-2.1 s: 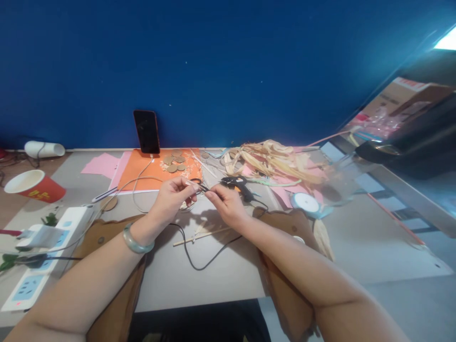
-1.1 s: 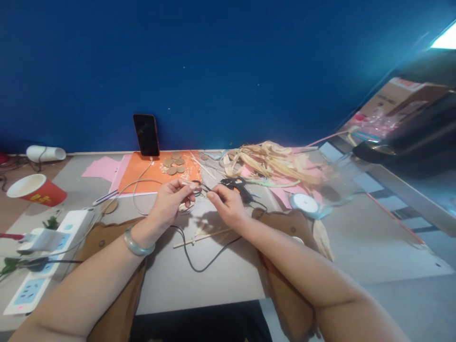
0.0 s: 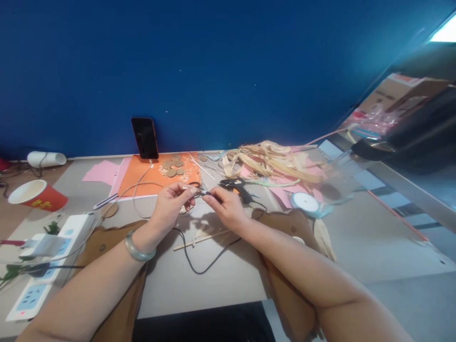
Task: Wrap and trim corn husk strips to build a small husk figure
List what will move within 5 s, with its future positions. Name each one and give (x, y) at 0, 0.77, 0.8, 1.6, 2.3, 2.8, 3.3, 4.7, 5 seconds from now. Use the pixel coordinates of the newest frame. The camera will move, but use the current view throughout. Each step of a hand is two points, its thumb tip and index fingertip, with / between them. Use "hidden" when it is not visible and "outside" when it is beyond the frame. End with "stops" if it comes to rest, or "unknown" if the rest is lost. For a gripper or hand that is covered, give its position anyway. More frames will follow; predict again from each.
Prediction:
dark metal tweezers: (205, 193) (205, 192) (205, 192) (228, 179) (205, 194) (203, 194) (213, 187) (203, 194) (203, 194)
small pale corn husk strip: (192, 189) (193, 189) (193, 189) (190, 189) (202, 198) (201, 199) (204, 207) (191, 191) (192, 192)
left hand: (196, 189)/(193, 193) (196, 190)/(193, 194) (196, 190)/(193, 193) (196, 189)/(196, 194) (205, 195)/(202, 203) (206, 197)/(200, 206) (210, 207)/(204, 211) (199, 192)/(194, 196) (200, 195)/(194, 198)
right hand: (204, 196)/(211, 203) (204, 196)/(212, 205) (204, 196)/(211, 205) (227, 168)/(220, 186) (206, 191)/(211, 206) (204, 195)/(208, 209) (207, 192)/(210, 199) (204, 197)/(211, 204) (203, 197)/(210, 204)

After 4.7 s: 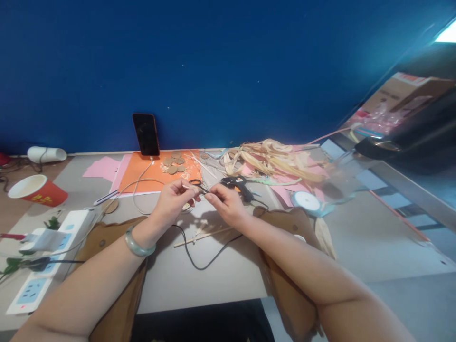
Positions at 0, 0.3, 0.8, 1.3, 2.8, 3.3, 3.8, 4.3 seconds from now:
dark metal tweezers: (204, 191) (205, 191) (205, 191) (211, 186) (219, 182) (215, 188) (210, 187) (207, 191)
small pale corn husk strip: (192, 187) (194, 188) (197, 191) (202, 195) (200, 231) stops
small pale corn husk strip: hidden hidden hidden hidden (185, 201) (202, 194) (205, 193) (206, 200)
left hand: (201, 189)/(195, 193) (202, 191)/(196, 194) (203, 193)/(197, 196) (201, 192)/(195, 197) (182, 197)/(181, 201) (203, 197)/(200, 199) (207, 193)/(201, 196) (207, 192)/(201, 195)
right hand: (205, 193)/(213, 200) (205, 194)/(211, 201) (206, 194)/(212, 202) (213, 184)/(215, 198) (211, 186)/(215, 190) (204, 193)/(208, 193) (213, 183)/(211, 196) (209, 186)/(214, 202)

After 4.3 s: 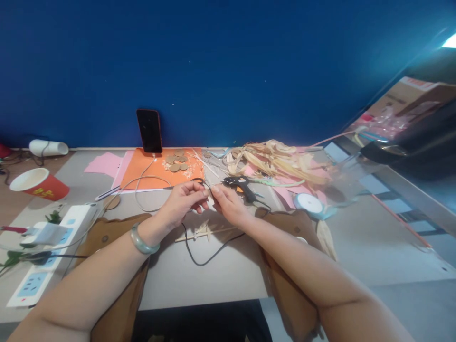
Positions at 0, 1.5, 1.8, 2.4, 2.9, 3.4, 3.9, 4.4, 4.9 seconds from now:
dark metal tweezers: (210, 190) (209, 187) (209, 187) (219, 186) (219, 186) (210, 188) stops
small pale corn husk strip: (209, 199) (196, 186) (197, 186) (206, 193) (206, 191) (198, 186) (200, 187) (200, 187) (203, 189)
left hand: (211, 191)/(204, 193) (204, 183)/(197, 185) (204, 185)/(198, 187) (211, 198)/(204, 196) (209, 192)/(204, 192) (205, 185)/(199, 189) (206, 186)/(200, 191) (206, 186)/(200, 191) (205, 186)/(203, 194)

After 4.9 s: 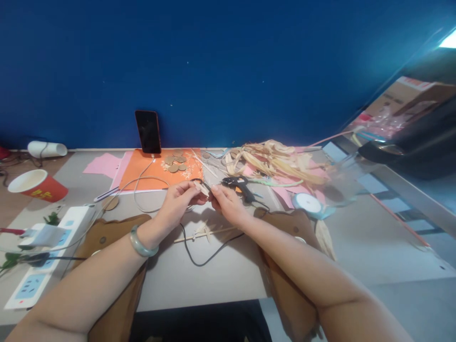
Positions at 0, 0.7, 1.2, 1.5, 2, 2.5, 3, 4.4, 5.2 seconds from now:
dark metal tweezers: (208, 188) (206, 190) (208, 188) (213, 184) (214, 183) (214, 181) (215, 186) (206, 190) (212, 185)
small pale corn husk strip: (202, 189) (207, 200) (207, 198) (207, 226) (206, 232) stops
small pale corn husk strip: hidden hidden hidden hidden (186, 201) (194, 194) (207, 195) (206, 198) (205, 192)
left hand: (203, 186)/(201, 194) (208, 193)/(206, 201) (208, 193)/(205, 201) (207, 222)/(199, 227) (186, 193)/(184, 195) (197, 190)/(193, 192) (210, 200)/(203, 199) (209, 195)/(203, 197) (207, 191)/(200, 192)

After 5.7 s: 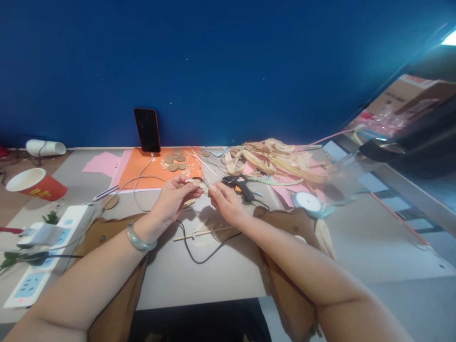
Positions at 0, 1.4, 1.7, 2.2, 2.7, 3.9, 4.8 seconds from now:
small pale corn husk strip: (198, 184) (203, 191) (204, 190) (200, 186) (195, 185) (194, 184) (205, 194)
left hand: (200, 183)/(190, 184) (204, 194)/(202, 190) (207, 191)/(201, 185) (201, 182)/(196, 187) (202, 184)/(193, 187) (203, 185)/(193, 187) (209, 191)/(205, 197)

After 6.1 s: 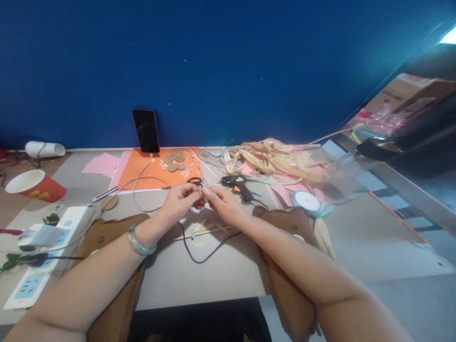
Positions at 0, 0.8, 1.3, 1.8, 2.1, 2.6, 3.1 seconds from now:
dark metal tweezers: (203, 189) (213, 179) (211, 180) (211, 181) (205, 190) stops
small pale corn husk strip: (204, 198) (209, 226) (208, 233) stops
left hand: (207, 191)/(202, 199) (207, 220)/(205, 227) (187, 196)/(187, 199) (188, 199)/(187, 202) stops
right hand: (205, 189)/(210, 204) (217, 178)/(214, 194) (213, 179)/(213, 194) (212, 180)/(213, 194) (204, 189)/(212, 203) (205, 187)/(208, 202) (205, 187)/(208, 201)

